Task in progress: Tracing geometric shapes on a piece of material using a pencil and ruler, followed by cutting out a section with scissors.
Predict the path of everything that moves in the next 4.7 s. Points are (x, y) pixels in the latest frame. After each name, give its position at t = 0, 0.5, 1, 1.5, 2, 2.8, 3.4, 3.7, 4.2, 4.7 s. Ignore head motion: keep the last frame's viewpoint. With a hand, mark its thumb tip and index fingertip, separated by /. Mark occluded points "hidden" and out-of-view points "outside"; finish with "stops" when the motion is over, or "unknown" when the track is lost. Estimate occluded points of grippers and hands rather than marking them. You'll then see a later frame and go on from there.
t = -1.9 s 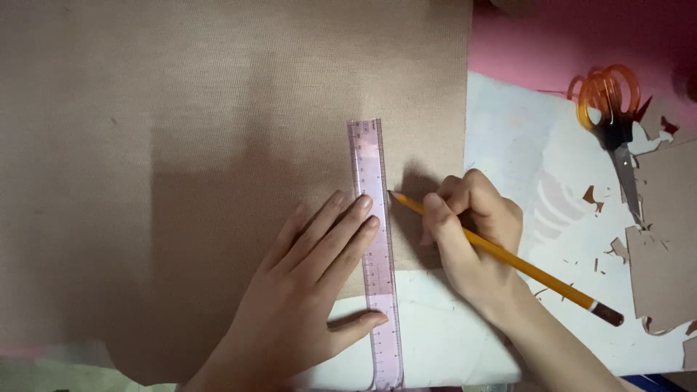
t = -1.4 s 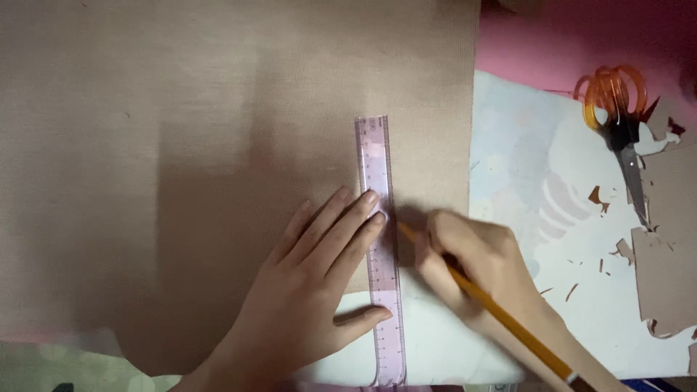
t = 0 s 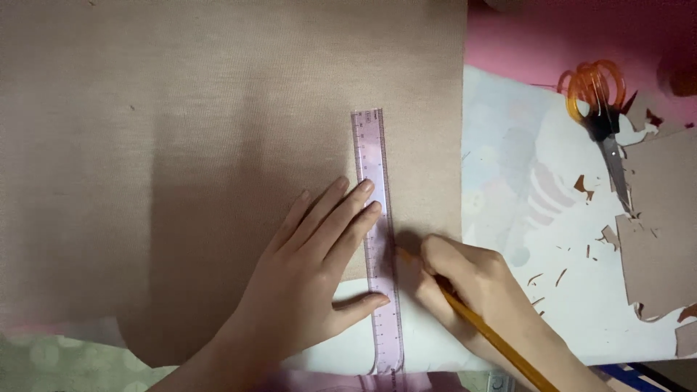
yellow pencil: (485, 330) (443, 350) (533, 341) (545, 335) (547, 327) (542, 329) (545, 332) (548, 327) (563, 309) (584, 258)
clear pink ruler: (378, 243) (359, 237) (406, 232) (422, 233) (422, 234) (422, 232) (407, 275) (409, 281) (424, 270) (442, 230)
left hand: (388, 298)/(378, 209) (396, 278)/(346, 212) (430, 272)/(389, 214) (440, 296)/(422, 220) (438, 300)/(419, 229) (438, 299)/(418, 227) (406, 337)/(390, 284) (402, 351)/(390, 303) (419, 349)/(406, 282) (440, 324)/(414, 240)
right hand: (415, 267)/(444, 284) (381, 370)/(415, 316) (499, 324)/(493, 309) (511, 328)/(524, 323) (501, 323)/(518, 318) (504, 319)/(516, 319) (509, 320)/(522, 314) (521, 310)/(529, 308) (517, 280)/(542, 266) (550, 212)/(543, 256)

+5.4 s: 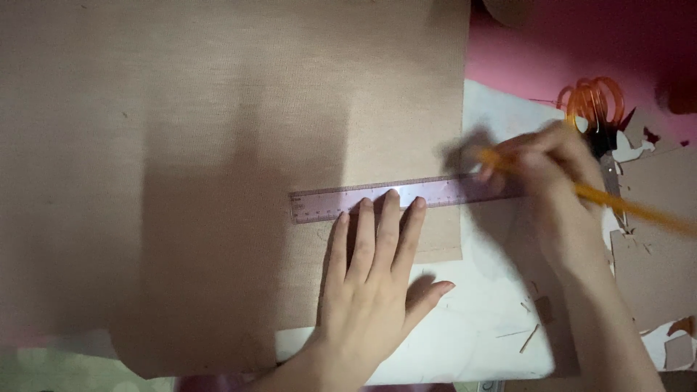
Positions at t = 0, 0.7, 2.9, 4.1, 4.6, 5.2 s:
yellow pencil: (594, 195) (517, 149) (572, 185) stops
clear pink ruler: (438, 192) (443, 190) (502, 283) (544, 287) stops
orange-handled scissors: (601, 139) (601, 139) (312, 310) (436, 369) (404, 332) (408, 331)
left hand: (455, 283)/(419, 204) (456, 277)/(420, 200) (313, 296)/(337, 304) (384, 294)/(363, 317) (369, 316)/(372, 310) (374, 315)/(375, 309)
right hand: (509, 158)/(516, 164) (415, 141)/(451, 173) (440, 355)/(422, 344) outside (402, 361)/outside (406, 365)/(399, 387)

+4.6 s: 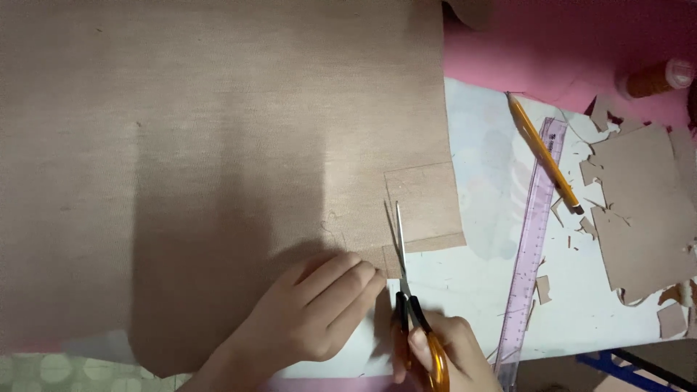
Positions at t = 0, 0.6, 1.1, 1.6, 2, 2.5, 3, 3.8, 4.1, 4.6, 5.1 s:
orange-handled scissors: (409, 305) (413, 304) (415, 300) (415, 300) (412, 279) (410, 273) (409, 253) (406, 244) (405, 237) stops
left hand: (376, 281)/(378, 278) (380, 280)/(381, 278) (380, 278)/(381, 276) (385, 279)/(384, 272) (374, 281)/(375, 284) (374, 278)/(373, 283) (379, 286)/(377, 288) (381, 283)/(370, 290) (379, 288)/(373, 289) (383, 293)/(380, 281) (385, 294)/(379, 280)
right hand: (410, 330)/(399, 373) (414, 332)/(409, 362) (410, 329)/(419, 362) (407, 329)/(405, 340) (406, 302)/(419, 343) (403, 293)/(419, 335) (397, 268)/(404, 315) (394, 259)/(404, 305) (393, 251)/(409, 294) (392, 251)/(403, 295) (391, 249)/(394, 294)

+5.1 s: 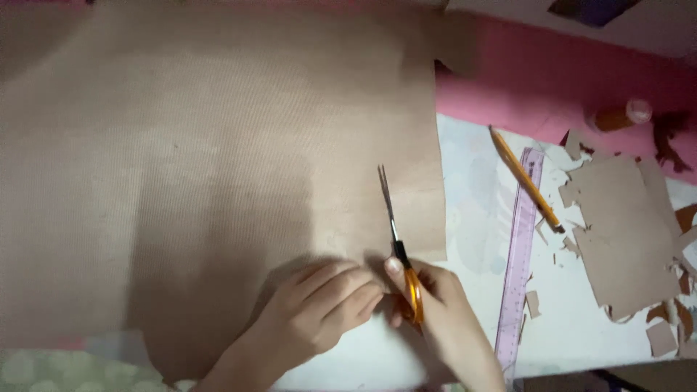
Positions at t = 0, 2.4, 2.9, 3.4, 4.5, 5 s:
orange-handled scissors: (399, 249) hidden hidden (481, 195) hidden (534, 190)
small brown leather square: hidden hidden hidden (423, 218) (478, 233) (401, 184)
left hand: (383, 297)/(378, 284) (428, 239)/(425, 252) (427, 242)/(429, 254) (428, 245)/(437, 254) (424, 237)/(435, 229) (400, 182)/(401, 178)

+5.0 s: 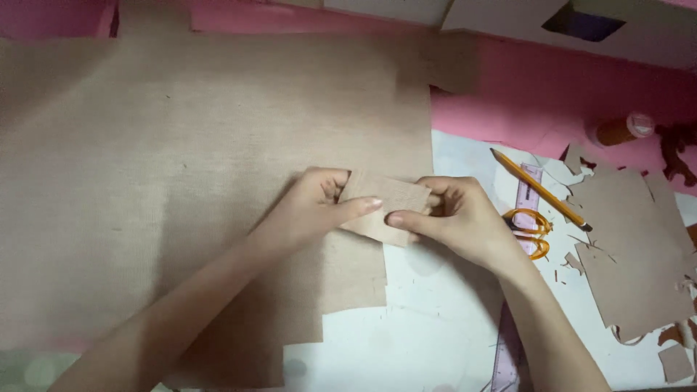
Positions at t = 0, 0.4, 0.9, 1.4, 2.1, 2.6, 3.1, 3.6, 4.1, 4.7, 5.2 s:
yellow pencil: (541, 191) (541, 191) (541, 191) (532, 170) (473, 202) (524, 184) (449, 202) (443, 194) (440, 196) (448, 193) (450, 185)
orange-handled scissors: (512, 231) (512, 231) (512, 231) (512, 231) (488, 227) (556, 177) stops
small brown leather square: (384, 208) (389, 205) (386, 206) (377, 221) (371, 233) (395, 209) (388, 211) stops
left hand: (381, 206)/(385, 202) (362, 175)/(388, 191) (412, 301)/(413, 223) (386, 296)/(390, 259) (367, 251)/(393, 213) (383, 199)/(397, 174) (367, 189)/(377, 181) stops
right hand: (395, 222)/(398, 209) (427, 183)/(417, 210) (503, 189)/(504, 202) (533, 174)/(529, 164) (445, 182)/(445, 191) (480, 154)/(477, 158) (372, 202)/(402, 215) (385, 183)/(410, 209) (383, 184)/(406, 208) (390, 198)/(414, 215) (392, 199)/(419, 216)

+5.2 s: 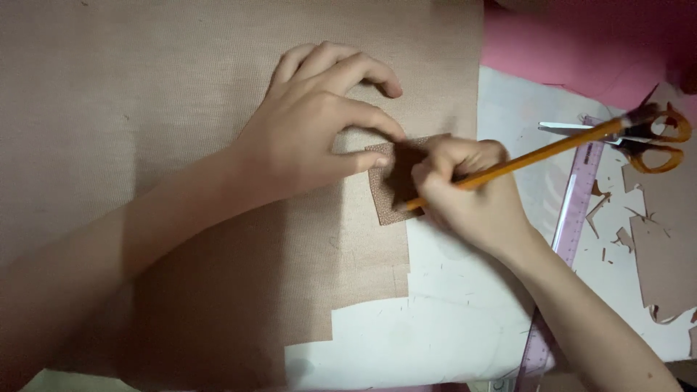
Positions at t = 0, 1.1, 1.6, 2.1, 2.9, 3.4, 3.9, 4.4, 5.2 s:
yellow pencil: (528, 159) (517, 171) (516, 173) (514, 176) (517, 171) (522, 174) (532, 173) (547, 153) (526, 164)
right hand: (421, 167)/(459, 194) (413, 140)/(443, 180) (415, 138)/(442, 179) (416, 144)/(447, 181) (412, 155)/(446, 188) (421, 142)/(448, 179) (433, 140)/(465, 176) (445, 143)/(472, 178) (530, 122)/(506, 112)

